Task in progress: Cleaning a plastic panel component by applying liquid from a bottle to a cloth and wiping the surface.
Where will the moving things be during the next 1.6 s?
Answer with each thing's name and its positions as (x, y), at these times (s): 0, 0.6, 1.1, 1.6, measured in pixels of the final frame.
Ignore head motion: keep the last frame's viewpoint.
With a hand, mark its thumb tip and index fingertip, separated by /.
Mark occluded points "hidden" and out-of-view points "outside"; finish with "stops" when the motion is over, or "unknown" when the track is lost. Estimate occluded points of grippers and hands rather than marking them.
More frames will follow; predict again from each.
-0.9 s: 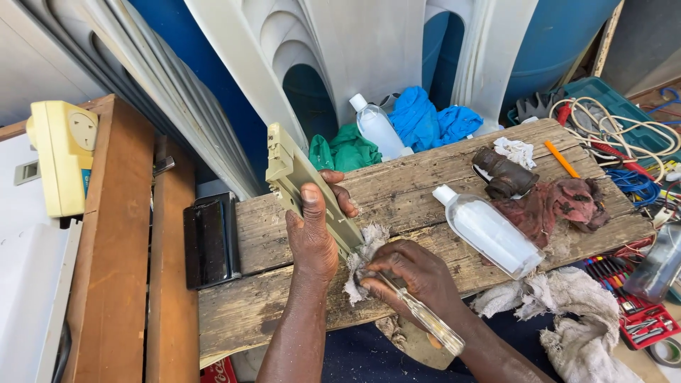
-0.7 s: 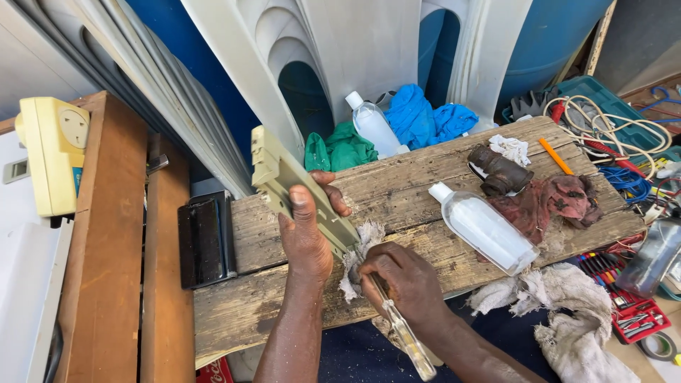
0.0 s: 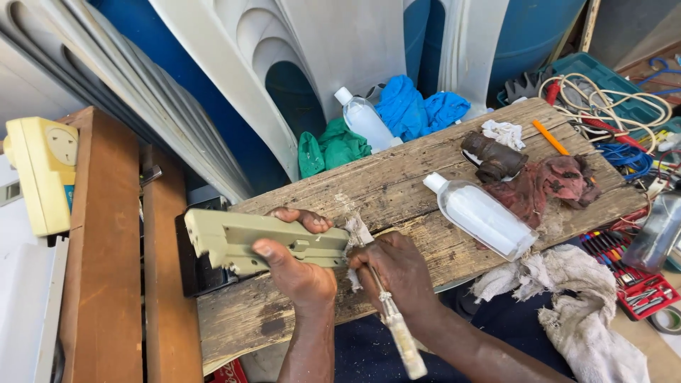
beige plastic panel: (266, 243) (270, 244) (274, 243) (242, 235)
clear-handled screwdriver: (395, 322) (377, 323) (437, 289) (351, 280)
small grey-white cloth scrap: (356, 236) (358, 232) (373, 234) (311, 233)
left hand: (255, 248)/(291, 216) (260, 256)/(295, 222) (262, 250)/(291, 216) (243, 242)/(265, 196)
right hand: (354, 265)/(352, 268) (356, 270)/(357, 277) (375, 245)/(379, 244) (315, 230)/(315, 233)

